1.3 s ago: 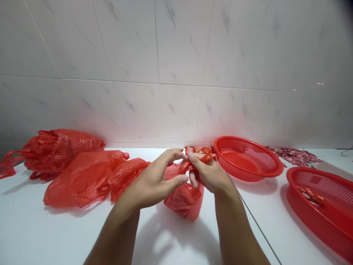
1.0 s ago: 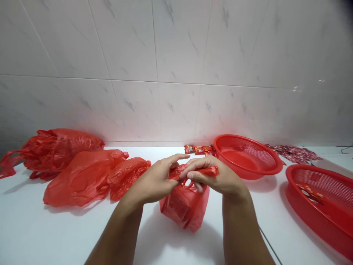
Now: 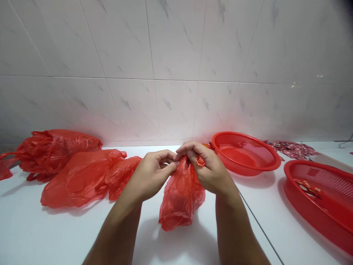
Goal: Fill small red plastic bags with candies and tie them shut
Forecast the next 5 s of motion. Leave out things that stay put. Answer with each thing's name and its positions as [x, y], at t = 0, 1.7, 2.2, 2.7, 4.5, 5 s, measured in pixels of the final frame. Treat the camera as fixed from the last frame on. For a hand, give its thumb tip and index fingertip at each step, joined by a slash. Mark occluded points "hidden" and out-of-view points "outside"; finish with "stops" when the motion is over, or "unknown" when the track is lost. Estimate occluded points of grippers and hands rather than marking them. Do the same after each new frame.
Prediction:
small red plastic bag with candies: [181, 196] [205, 202] hidden hidden hidden hidden
small empty red plastic bag: [122, 176] [122, 176] [122, 176] [122, 176] [177, 182] [179, 178]
left hand: [179, 162]/[183, 165] [198, 187]/[196, 186] unknown
right hand: [186, 156]/[177, 155] [204, 150]/[183, 165] [222, 166]/[207, 159] [207, 167]/[199, 161] [187, 196]/[182, 184] [185, 197]/[179, 190]

